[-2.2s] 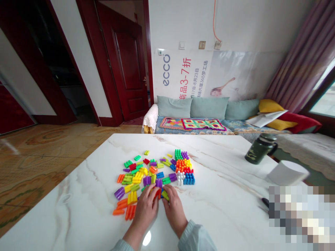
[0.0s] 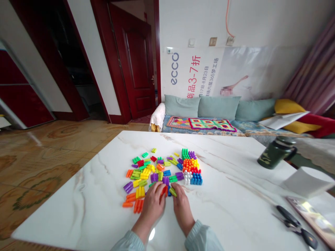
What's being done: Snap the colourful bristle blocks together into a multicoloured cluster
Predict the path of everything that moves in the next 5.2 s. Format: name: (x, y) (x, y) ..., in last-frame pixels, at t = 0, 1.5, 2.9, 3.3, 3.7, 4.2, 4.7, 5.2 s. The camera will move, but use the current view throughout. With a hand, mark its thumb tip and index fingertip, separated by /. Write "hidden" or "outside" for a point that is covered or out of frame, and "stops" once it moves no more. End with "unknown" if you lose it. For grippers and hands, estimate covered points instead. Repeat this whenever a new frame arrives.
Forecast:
lime green bristle block: (173, 192) (169, 191) (189, 188) stops
lime green bristle block: (161, 176) (161, 176) (161, 176) (161, 176) (161, 176) (162, 173) (165, 185) (168, 200)
orange bristle block: (164, 191) hidden (165, 197) (165, 197) (163, 198) (164, 193) stops
yellow bristle block: hidden hidden hidden hidden hidden (155, 208) (155, 208) (157, 200)
left hand: (162, 193)/(166, 185) (164, 194)/(168, 190) (167, 198)/(169, 195) (167, 198)/(169, 196) (168, 197)/(169, 193) (159, 182)/(167, 176) (161, 185)/(164, 178) (163, 196)/(164, 193)
right hand: (176, 195)/(170, 185) (168, 195)/(170, 185) (191, 190)/(193, 186) (190, 187)/(193, 184) (175, 193)/(172, 190) (174, 193)/(171, 194) (172, 194)/(173, 184) (168, 202)/(163, 195)

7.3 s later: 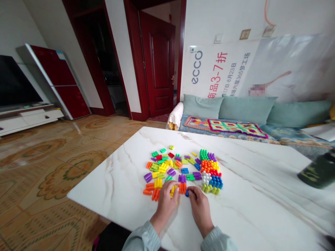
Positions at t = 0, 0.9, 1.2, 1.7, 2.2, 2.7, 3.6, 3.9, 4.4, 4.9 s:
lime green bristle block: hidden hidden hidden hidden hidden hidden (187, 151) (180, 166) (184, 184) (187, 194)
yellow bristle block: (173, 191) (175, 201) stops
left hand: (175, 186)/(179, 184) (163, 178)/(164, 174) (170, 168)/(171, 168) (179, 154)/(181, 154) (175, 153)/(177, 152) (186, 161)/(191, 162) (188, 153)/(186, 152) (178, 164)/(179, 169) (181, 183)/(181, 179) (178, 175)/(177, 183)

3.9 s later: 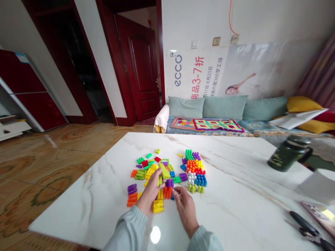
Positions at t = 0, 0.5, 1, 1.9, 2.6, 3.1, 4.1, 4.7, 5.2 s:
lime green bristle block: (164, 171) (169, 189) (173, 199) (213, 187) (208, 188) (207, 188) (204, 189) stops
lime green bristle block: (160, 180) (162, 182) (163, 185) (160, 190) (162, 189) (162, 189) (169, 193) (180, 200) (201, 201)
left hand: (162, 169)/(164, 173) (166, 188)/(167, 184) (163, 181)/(163, 189) (165, 190)/(164, 190) (166, 191)/(165, 189) (166, 190)/(165, 188) (166, 193)/(169, 187) (170, 196)/(172, 191) (169, 195)/(171, 192)
right hand: (175, 192)/(173, 191) (173, 196)/(173, 191) (172, 199)/(174, 200) (215, 191)/(217, 189) (211, 190)/(211, 188) (209, 190)/(209, 188) (169, 201)/(170, 191) (174, 202)/(180, 198) (197, 204)/(199, 200)

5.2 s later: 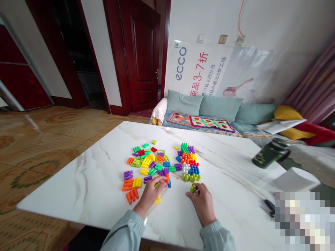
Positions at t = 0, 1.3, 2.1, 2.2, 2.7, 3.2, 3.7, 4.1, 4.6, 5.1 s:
lime green bristle block: (193, 188) (186, 181) stops
lime green bristle block: (157, 185) hidden (170, 185) (172, 186) (195, 183) (192, 182) stops
left hand: (165, 182)/(166, 179) (156, 178)/(162, 172) (165, 183)/(166, 186) (166, 184)/(166, 187) (166, 183)/(166, 186) (165, 183)/(166, 186) (168, 191)/(167, 195) (135, 164)/(141, 160) (136, 163)/(140, 159) (166, 159)/(171, 159)
right hand: (189, 191)/(191, 188) (160, 189)/(152, 185) (167, 187)/(169, 186) (172, 187)/(174, 186) (197, 185)/(197, 182) (196, 183)/(196, 181) (171, 184)/(170, 186) stops

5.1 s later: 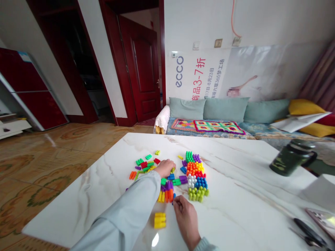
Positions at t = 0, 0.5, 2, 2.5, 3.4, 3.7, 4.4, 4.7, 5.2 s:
lime green bristle block: hidden hidden (214, 196) (207, 197) (204, 199) stops
lime green bristle block: hidden hidden (166, 209) (166, 208) (174, 212) (176, 215) (177, 214) (187, 210) (195, 202)
left hand: (170, 171)/(176, 171) (171, 169)/(177, 168) (168, 209)/(173, 206) (164, 213)/(171, 202) (169, 213)/(172, 201) (170, 214)/(175, 211) (171, 215)/(174, 213) (170, 212)/(174, 213) (169, 211)/(173, 212)
right hand: (175, 200)/(174, 205) (176, 200)/(174, 205) (216, 198)/(217, 195) (209, 200)/(209, 196) (176, 216)/(174, 210) (175, 218)/(173, 215) (176, 216)/(174, 215) (186, 212)/(188, 209) (197, 205)/(198, 202)

